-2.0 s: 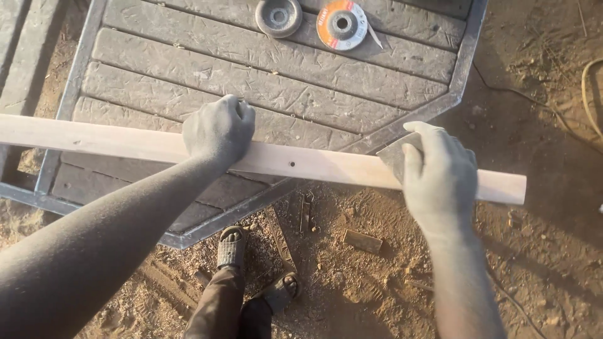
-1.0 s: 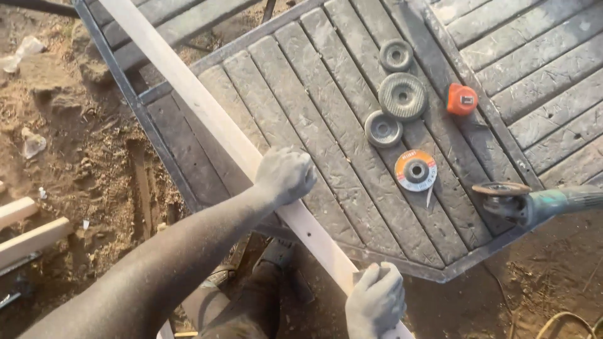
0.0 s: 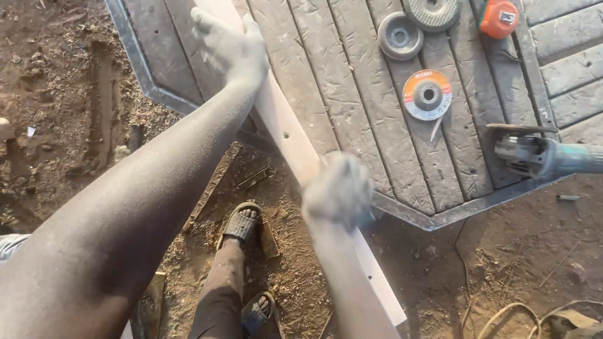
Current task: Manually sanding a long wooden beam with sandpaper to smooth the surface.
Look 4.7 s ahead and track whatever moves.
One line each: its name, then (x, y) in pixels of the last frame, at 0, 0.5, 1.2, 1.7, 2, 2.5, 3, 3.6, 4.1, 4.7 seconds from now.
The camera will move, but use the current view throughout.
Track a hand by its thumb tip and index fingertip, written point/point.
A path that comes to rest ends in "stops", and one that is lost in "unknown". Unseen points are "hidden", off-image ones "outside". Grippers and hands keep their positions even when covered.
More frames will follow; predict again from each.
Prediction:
piece of sandpaper: (330, 169) (357, 240) (338, 186) (370, 261) (287, 85) (285, 86) (328, 159) outside (280, 90) (274, 84)
left hand: (242, 18)/(193, 11) (246, 20)/(192, 11) (245, 22)/(191, 14) (245, 20)/(194, 13) (245, 13)/(194, 11) (245, 6)/(204, 14) outside/(196, 12) (194, 1)/outside outside (204, 14)/outside
right hand: (326, 172)/(317, 177) (361, 225)/(371, 216) (344, 161)/(340, 170) (379, 239)/(378, 241) (270, 71)/(288, 76) (283, 72)/(289, 78) (327, 142)/(325, 150) outside (278, 70)/(289, 59) (262, 88)/(287, 51)

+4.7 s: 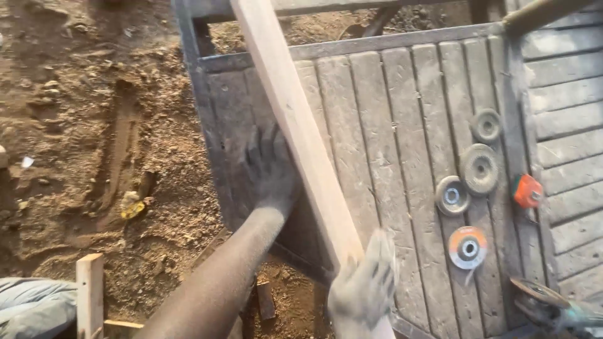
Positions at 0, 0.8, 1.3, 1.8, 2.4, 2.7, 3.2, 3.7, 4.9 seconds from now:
piece of sandpaper: (366, 262) (318, 142) (340, 202) (252, 15) (341, 193) (298, 89) (309, 126) (302, 115) (315, 152)
left hand: (289, 156)/(284, 133) (283, 147)/(280, 131) (269, 137)/(275, 123) (267, 117)/(263, 104) (266, 110)/(262, 99) (268, 107)/(265, 102) (276, 121)/(265, 101) (279, 124)/(271, 107) (301, 107)/(295, 93)
right hand: (351, 257)/(380, 234) (315, 126)/(343, 105) (339, 186)/(350, 173) outside (324, 192)/(355, 177) (272, 86)/(313, 77) (287, 119)/(323, 116) (284, 114)/(318, 102) (303, 159)/(329, 138)

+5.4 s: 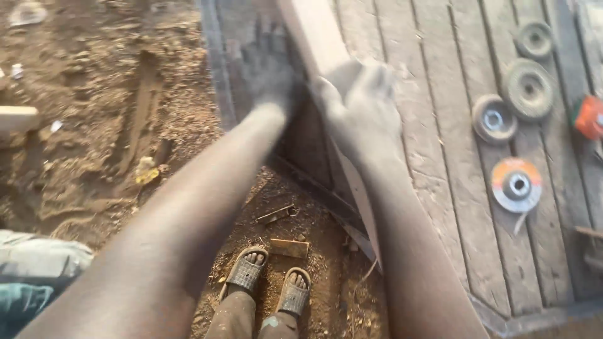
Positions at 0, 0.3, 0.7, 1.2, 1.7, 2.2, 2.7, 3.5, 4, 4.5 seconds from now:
piece of sandpaper: (340, 80) (405, 214) (361, 98) (364, 99) (373, 129) (353, 98) (359, 103) (370, 121) (356, 97) (371, 113)
left hand: (291, 50)/(279, 26) (289, 45)/(278, 33) (274, 26)/(270, 43) (274, 15)/(272, 38) (276, 38)/(271, 42) (269, 35)/(266, 42) (282, 38)/(270, 43) (276, 29)/(271, 42) (284, 41)/(272, 45) (286, 47)/(273, 46)
right hand: (319, 79)/(361, 75) (390, 209)/(419, 202) (350, 74)/(375, 88) (348, 84)/(369, 91) (348, 121)/(387, 121) (328, 86)/(364, 93) (331, 93)/(372, 100) (347, 114)/(384, 120) (330, 88)/(367, 93) (350, 101)/(381, 110)

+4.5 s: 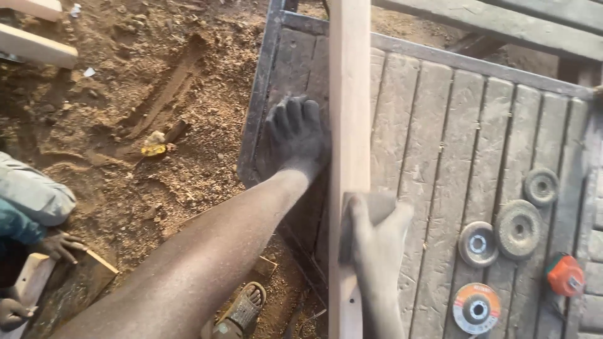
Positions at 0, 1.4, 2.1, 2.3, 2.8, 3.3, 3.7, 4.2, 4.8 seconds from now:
piece of sandpaper: (373, 211) (373, 150) (364, 308) outside outside outside outside (372, 334) (378, 336)
left hand: (323, 116)/(312, 110) (323, 111)/(310, 110) (320, 124)/(313, 111) (322, 141)/(316, 123) (323, 145)/(316, 126) (317, 160)/(315, 132) (329, 171)/(318, 142) (325, 174)/(319, 149) (322, 176)/(317, 151)
right hand: (359, 197)/(384, 208) (367, 136)/(382, 139) (336, 337)/(364, 309) outside outside outside outside outside/(348, 321) outside/(349, 321)

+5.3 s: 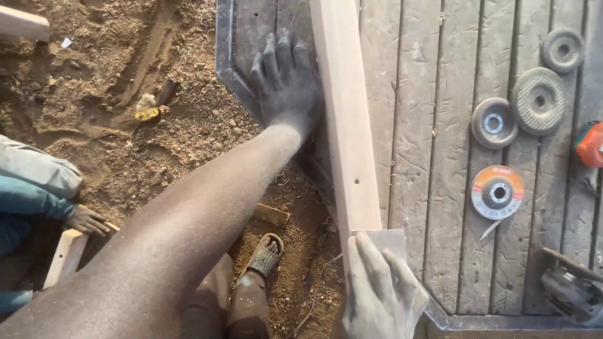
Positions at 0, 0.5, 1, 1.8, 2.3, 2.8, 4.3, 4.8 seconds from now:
piece of sandpaper: (383, 248) (381, 236) (382, 237) (373, 178) (375, 205) (376, 191) (354, 90) outside
left hand: (315, 64)/(292, 34) (313, 66)/(301, 44) (313, 63)/(299, 41) (308, 68)/(302, 43) (312, 65)/(297, 37) (309, 66)/(302, 46) (304, 48)/(299, 31) (308, 41)/(300, 23)
right hand: (349, 271)/(352, 241) (348, 265)/(352, 229) (349, 258)/(352, 227) (343, 208)/(341, 165) (344, 227)/(345, 195) (340, 225)/(346, 183) (323, 136)/(325, 93) outside

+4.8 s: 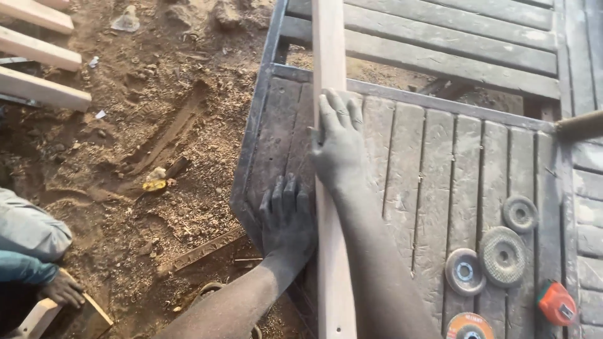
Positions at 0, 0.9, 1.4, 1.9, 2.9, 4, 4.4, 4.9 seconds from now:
piece of sandpaper: (343, 105) (339, 92) (342, 113) (339, 43) (340, 116) (344, 120) (343, 97) (350, 68)
left hand: (308, 201)/(303, 186) (309, 64)/(296, 54) (300, 67)/(298, 72) (307, 62)/(298, 69) (306, 61)/(299, 74) stops
right hand: (310, 131)/(323, 98) (316, 123)/(326, 83) (312, 135)/(330, 108) (321, 61)/(328, 35) (326, 140)/(325, 110) (332, 153)/(327, 114) (327, 121)/(328, 91) (339, 94)/(338, 62)

